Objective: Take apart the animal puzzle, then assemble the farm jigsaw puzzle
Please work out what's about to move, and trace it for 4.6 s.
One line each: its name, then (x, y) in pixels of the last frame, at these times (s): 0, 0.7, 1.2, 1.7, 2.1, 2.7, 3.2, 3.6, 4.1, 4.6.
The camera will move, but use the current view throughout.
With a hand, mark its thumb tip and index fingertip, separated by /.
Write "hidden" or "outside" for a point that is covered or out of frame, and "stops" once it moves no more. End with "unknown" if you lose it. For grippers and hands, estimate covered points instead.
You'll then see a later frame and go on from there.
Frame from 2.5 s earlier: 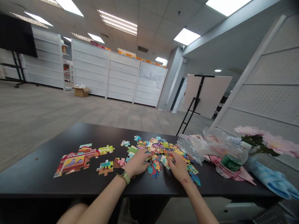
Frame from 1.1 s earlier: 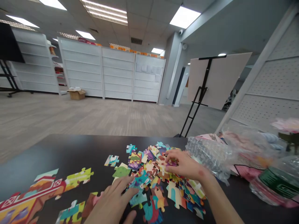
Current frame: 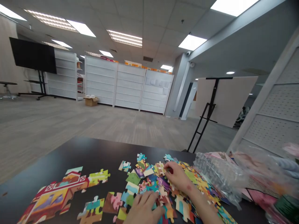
cream and brown puzzle piece: (160, 168) (160, 168) (159, 170) (161, 163) (145, 152) (146, 162) (147, 171) (152, 165) hidden hidden
lime green puzzle piece: hidden hidden hidden hidden (134, 162) (124, 171) hidden hidden hidden hidden
left hand: (158, 214)/(162, 210) (158, 215)/(161, 214) (156, 216)/(159, 213) (153, 210)/(158, 193) (138, 164)/(137, 158) (124, 170)/(128, 166) (137, 181)/(140, 172) (133, 186)/(133, 177) (133, 184)/(135, 171) (129, 196)/(134, 181)
right hand: (167, 172)/(163, 170) (168, 175)/(162, 161) (169, 175)/(162, 168) (162, 166)/(162, 156) (144, 156)/(143, 156) (149, 159)/(151, 167) (149, 173)/(145, 167) (159, 171)/(156, 169) (137, 188)/(137, 173) (160, 165)/(156, 155)

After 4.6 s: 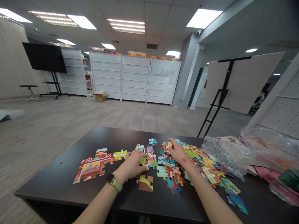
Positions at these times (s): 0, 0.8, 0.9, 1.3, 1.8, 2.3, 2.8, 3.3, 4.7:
brown and pink corner puzzle piece: (134, 171) (134, 171) (134, 171) (134, 171) (134, 171) (134, 171) (134, 171) (134, 171) (131, 200)
brown puzzle piece with green stripe: (146, 183) (146, 183) (146, 183) (146, 183) (146, 183) (146, 183) (144, 183) (156, 192) (151, 197)
pink pig puzzle piece: hidden hidden hidden hidden (147, 148) (127, 151) (134, 184) (140, 192) (143, 200)
left hand: (147, 168)/(150, 158) (159, 173)/(162, 167) (167, 181)/(169, 171) (163, 165)/(163, 163) (151, 150)/(149, 145) (129, 153)/(125, 148) (132, 179)/(131, 181) (139, 201)/(140, 199) (131, 211)/(140, 201)
right hand: (170, 147)/(166, 139) (165, 145)/(165, 142) (166, 144)/(166, 141) (164, 143)/(165, 140) (164, 147)/(162, 143) (164, 145)/(163, 144) (142, 204)/(139, 188) (154, 204)/(150, 198) (147, 207)/(144, 204)

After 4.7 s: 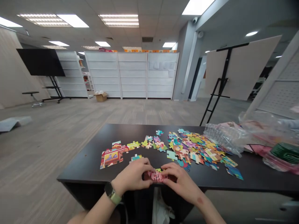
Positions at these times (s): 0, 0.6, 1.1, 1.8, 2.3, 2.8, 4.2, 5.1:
red barn puzzle section: (114, 155) (114, 155) (114, 155) (120, 145) (115, 144) stops
teal and brown puzzle piece: (136, 159) (136, 159) (136, 159) (136, 159) (128, 153) (130, 151) (126, 155) (130, 148)
brown and pink corner puzzle piece: (149, 176) (152, 176) (155, 176) (126, 177) (112, 171) stops
brown puzzle piece with green stripe: (164, 174) (163, 173) hidden hidden (133, 162) stops
pink pig puzzle piece: (158, 176) (158, 176) (161, 177) (134, 176) (122, 166) stops
left hand: (150, 183)/(156, 176) (152, 182)/(154, 181) (157, 174)/(155, 179) (122, 150)/(126, 145) (110, 158)/(113, 154) (112, 171)/(113, 149) (120, 171)/(120, 149) (120, 171)/(120, 149)
right hand: (163, 179)/(160, 178) (163, 180)/(160, 180) (165, 181)/(161, 178) (142, 189)/(130, 177) (131, 151)/(130, 148) (133, 150)/(132, 149) (129, 154)/(127, 152) (132, 146)/(132, 145)

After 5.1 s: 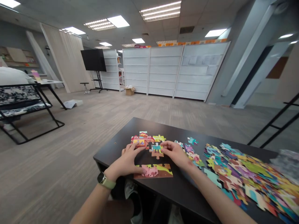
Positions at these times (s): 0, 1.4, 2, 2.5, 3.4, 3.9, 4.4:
teal and brown puzzle piece: (157, 151) (157, 159) (156, 157) stops
left hand: (144, 173)/(146, 148) (144, 170)/(150, 155) (153, 175)/(159, 166) (154, 174)/(161, 167) (212, 195)/(224, 191) (212, 185)/(216, 177) (214, 188)/(226, 178)
right hand: (161, 150)/(159, 148) (161, 163)/(157, 159) (172, 149)/(164, 148) (172, 153)/(165, 148) (244, 186)/(234, 179) (239, 173)/(232, 171) (272, 199)/(261, 189)

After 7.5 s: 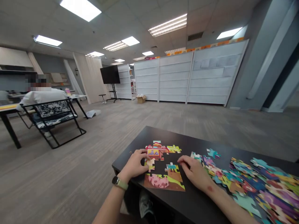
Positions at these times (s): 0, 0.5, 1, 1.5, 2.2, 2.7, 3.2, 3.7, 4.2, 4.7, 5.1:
teal and brown puzzle piece: (172, 168) (172, 168) (172, 168) (171, 169) (167, 163) stops
brown and pink corner puzzle piece: (149, 180) (149, 180) (149, 180) (148, 180) (150, 175) (153, 174) stops
brown puzzle piece with green stripe: (176, 183) (176, 183) (176, 183) (173, 181) (172, 175) stops
left hand: (146, 167)/(151, 162) (150, 167)/(152, 160) (143, 157)/(147, 153) (149, 193)/(147, 175) (148, 182)/(147, 173) (152, 178)/(152, 178) (150, 181)/(150, 183) (152, 194)/(156, 180) (152, 192)/(156, 179) (149, 191)/(155, 180) (149, 194)/(155, 179)
right hand: (183, 162)/(179, 164) (182, 162)/(179, 165) (178, 169)/(175, 168) (173, 195)/(166, 168) (170, 183)/(165, 166) (171, 181)/(166, 165) (169, 182)/(165, 166) (170, 184)/(165, 169) (171, 184)/(166, 168) (183, 157)/(180, 160) (172, 188)/(166, 169)

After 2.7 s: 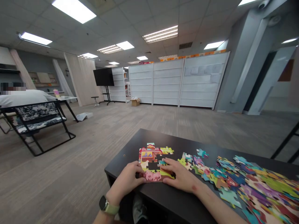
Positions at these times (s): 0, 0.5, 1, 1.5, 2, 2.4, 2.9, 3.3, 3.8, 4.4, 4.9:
left hand: (146, 179)/(146, 180) (144, 182)/(144, 184) (145, 195)/(150, 182) (146, 193)/(150, 180) (143, 193)/(149, 181) (143, 195)/(148, 180) (144, 194)/(150, 180) (145, 195)/(150, 179) (144, 195)/(150, 179) (146, 208)/(150, 180) (147, 210)/(150, 178)
right hand: (164, 182)/(160, 166) (162, 182)/(158, 167) (163, 184)/(158, 170) (164, 184)/(159, 169) (175, 157)/(172, 161) (165, 188)/(160, 169) (164, 185)/(159, 171) (165, 186)/(163, 172) (165, 185)/(163, 173) (166, 185)/(163, 173) (166, 183)/(163, 171)

